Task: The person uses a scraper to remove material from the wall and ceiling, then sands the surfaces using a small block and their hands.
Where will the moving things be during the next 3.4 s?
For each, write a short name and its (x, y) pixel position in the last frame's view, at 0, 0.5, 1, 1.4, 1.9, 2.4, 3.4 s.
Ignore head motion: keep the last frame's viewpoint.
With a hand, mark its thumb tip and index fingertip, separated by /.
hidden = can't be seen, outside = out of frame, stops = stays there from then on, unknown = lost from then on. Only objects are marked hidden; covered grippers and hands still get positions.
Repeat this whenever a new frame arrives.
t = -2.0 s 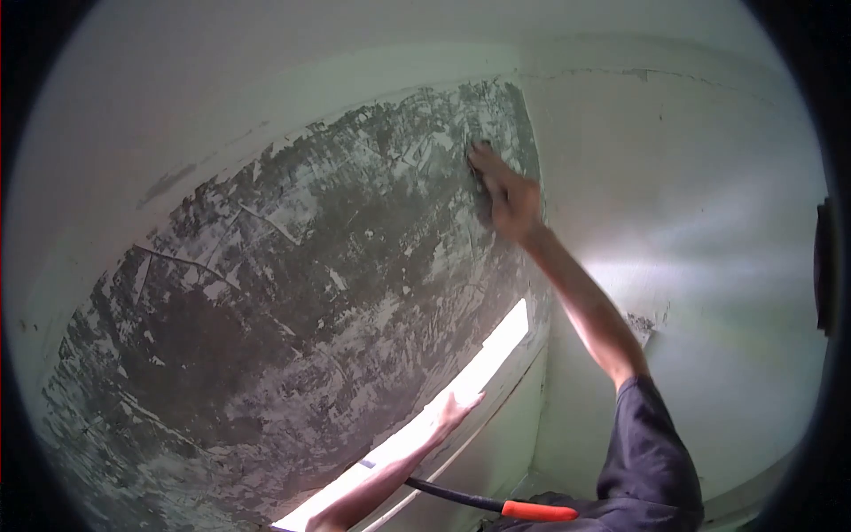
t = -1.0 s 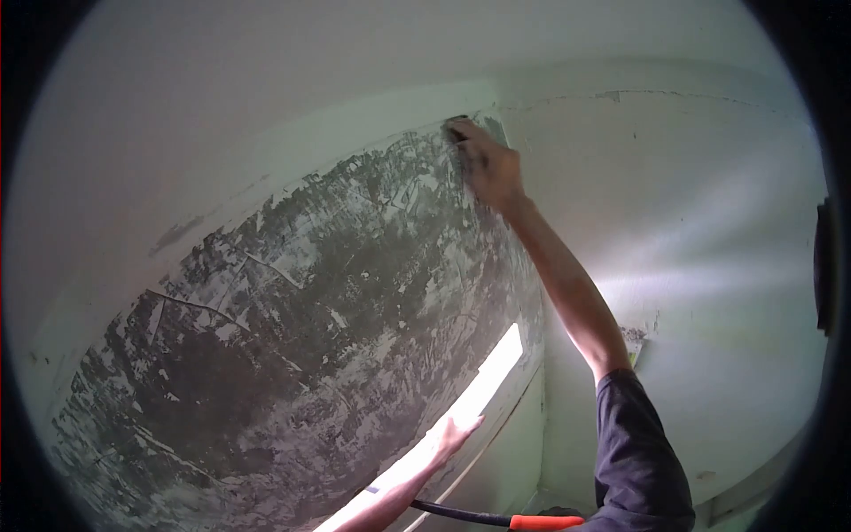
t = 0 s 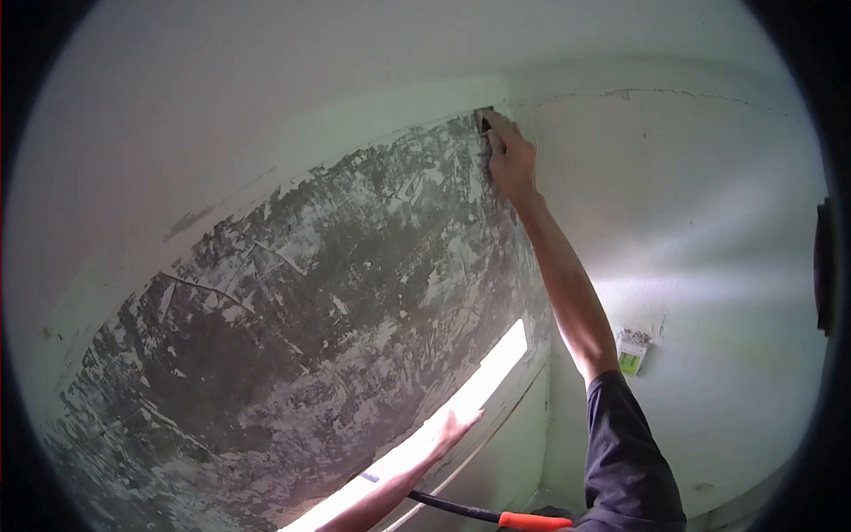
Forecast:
small dark sanding block: (485, 126) (490, 289) hidden hidden hidden hidden hidden
left hand: (483, 412)/(469, 412) (486, 413)/(469, 418) (509, 235)/(474, 189) (515, 186)/(490, 135) (532, 194)/(516, 148) (510, 197)/(490, 151) (506, 310)/(499, 264)
right hand: (477, 143)/(468, 126) (505, 299)/(493, 280) (598, 507)/(594, 510) (584, 509)/(582, 511) (602, 503)/(602, 504) (617, 513)/(621, 512) (591, 514)/(595, 514)

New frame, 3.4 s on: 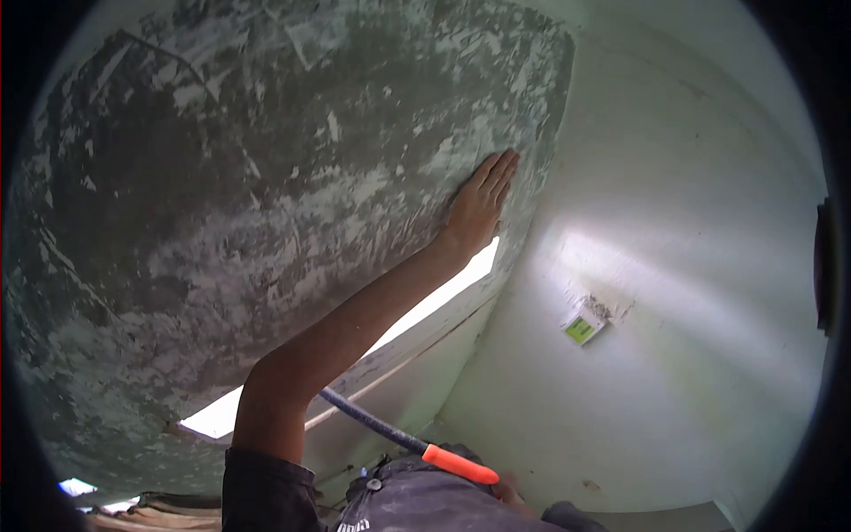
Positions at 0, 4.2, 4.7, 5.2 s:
small dark sanding block: hidden hidden (499, 404) (533, 232)

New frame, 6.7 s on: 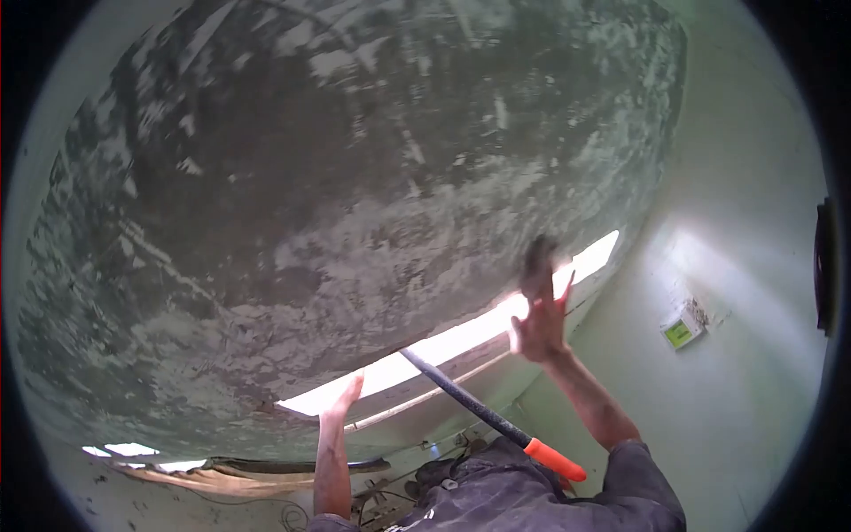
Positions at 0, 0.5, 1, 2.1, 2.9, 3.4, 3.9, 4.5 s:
small dark sanding block: (539, 258) (575, 225) (513, 245) (554, 230) (555, 232) (521, 231) (485, 283) (510, 252)
left hand: (332, 379)/(352, 367) (335, 383)/(357, 373) (365, 378)/(369, 375) stops
right hand: (508, 312)/(525, 265) (532, 280)/(563, 227) (471, 315)/(507, 249) (517, 288)/(550, 231) (521, 285)/(551, 233) (474, 302)/(510, 239) (466, 340)/(472, 291) (487, 312)/(499, 262)

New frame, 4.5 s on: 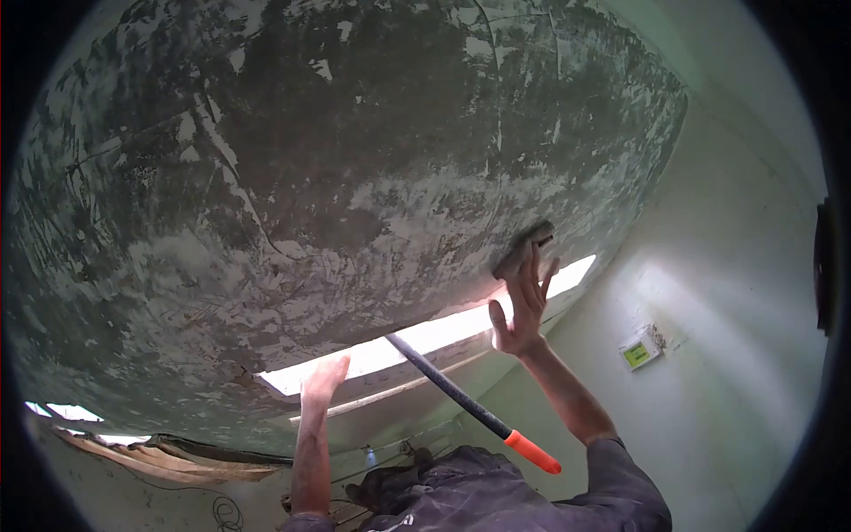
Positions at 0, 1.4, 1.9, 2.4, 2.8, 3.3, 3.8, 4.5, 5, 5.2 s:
small dark sanding block: (523, 249) (533, 235) (529, 228) (509, 236) (477, 278) (485, 296) (504, 296) (468, 296) (453, 297) (373, 313)
right hand: (494, 300)/(512, 256) (539, 253)/(545, 231) (547, 244)/(544, 227) (491, 283)/(514, 235) (463, 325)/(479, 275) (482, 336)/(482, 301) (491, 332)/(487, 300) (468, 343)/(455, 315) (462, 345)/(438, 314) (392, 370)/(360, 338)

